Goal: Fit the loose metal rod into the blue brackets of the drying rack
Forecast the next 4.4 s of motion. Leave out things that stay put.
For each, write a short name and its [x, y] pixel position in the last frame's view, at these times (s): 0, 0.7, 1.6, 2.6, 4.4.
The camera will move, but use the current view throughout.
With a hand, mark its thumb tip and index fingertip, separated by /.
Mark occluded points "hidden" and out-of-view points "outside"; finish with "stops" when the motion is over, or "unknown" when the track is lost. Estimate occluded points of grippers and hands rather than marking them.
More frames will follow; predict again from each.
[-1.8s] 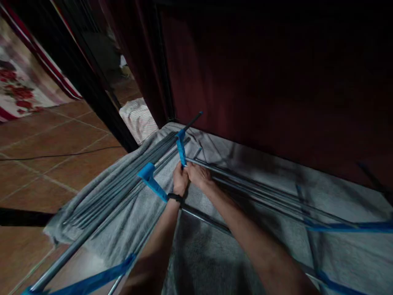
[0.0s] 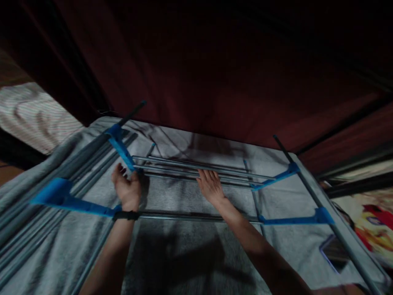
metal drying rack with blue brackets: [193, 216] [199, 215] [201, 216] [200, 215] [183, 223]
left hand: [136, 174]/[127, 166] [180, 177]/[184, 171] [180, 175]/[178, 176] [180, 172]/[178, 173] [158, 168]/[159, 167]
right hand: [198, 181]/[196, 171] [260, 186]/[264, 182] [259, 185]/[259, 182] [259, 185]/[258, 182] [123, 158]/[124, 148]

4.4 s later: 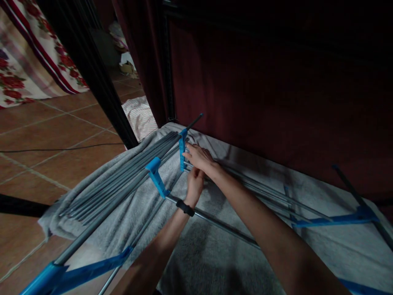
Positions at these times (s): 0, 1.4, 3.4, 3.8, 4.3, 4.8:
metal drying rack with blue brackets: [218, 224] [217, 223] [229, 225] stops
thin metal rod: hidden hidden [248, 177] [260, 161] [310, 181] [279, 200]
thin metal rod: [249, 180] [247, 181] [239, 177] stops
left hand: [204, 168]/[204, 167] [188, 156]/[188, 154] [193, 192]/[190, 181] [193, 197]/[192, 187] [196, 212]/[198, 201] [241, 207]/[263, 194]
right hand: [183, 153]/[184, 146] [199, 160]/[201, 158] [245, 172]/[248, 178] [263, 165]/[255, 161] [306, 181]/[302, 176] [293, 204]/[283, 194]

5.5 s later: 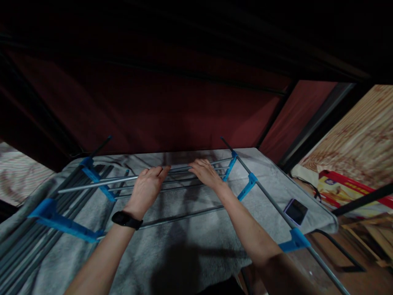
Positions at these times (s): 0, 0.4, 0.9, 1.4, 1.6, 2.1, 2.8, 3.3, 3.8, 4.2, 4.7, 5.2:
thin metal rod: [166, 172] [168, 170] [166, 167] [174, 165] [173, 165] [173, 164] [173, 163] [176, 166] [174, 162] [174, 164] stops
left hand: [160, 177]/[170, 168] [161, 176]/[171, 168] [166, 170]/[171, 167] [162, 171]/[171, 164] [163, 171]/[170, 165] stops
right hand: [189, 171]/[187, 168] [190, 170]/[188, 168] [239, 149]/[238, 147] [231, 157]/[234, 158] [229, 157]/[233, 157] [226, 161]/[225, 159] stops

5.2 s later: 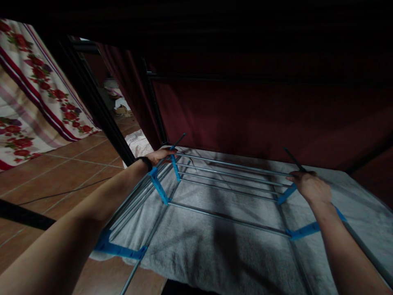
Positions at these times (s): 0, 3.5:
left hand: [179, 153]/[177, 152] [176, 144]/[177, 152]
right hand: [289, 174]/[290, 174] [308, 167]/[302, 173]

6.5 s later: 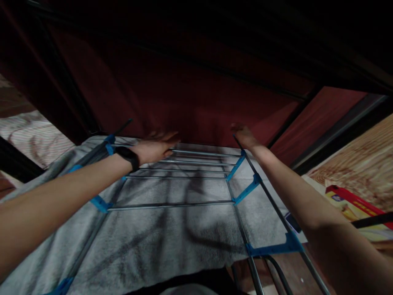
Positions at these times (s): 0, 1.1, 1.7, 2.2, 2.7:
metal drying rack with blue brackets: [175, 205] [175, 205] [177, 200] [180, 198] [176, 199]
left hand: [171, 153]/[180, 143] [105, 210]/[94, 208] [105, 199]/[102, 200] [113, 195]/[111, 195] [114, 208]/[102, 201]

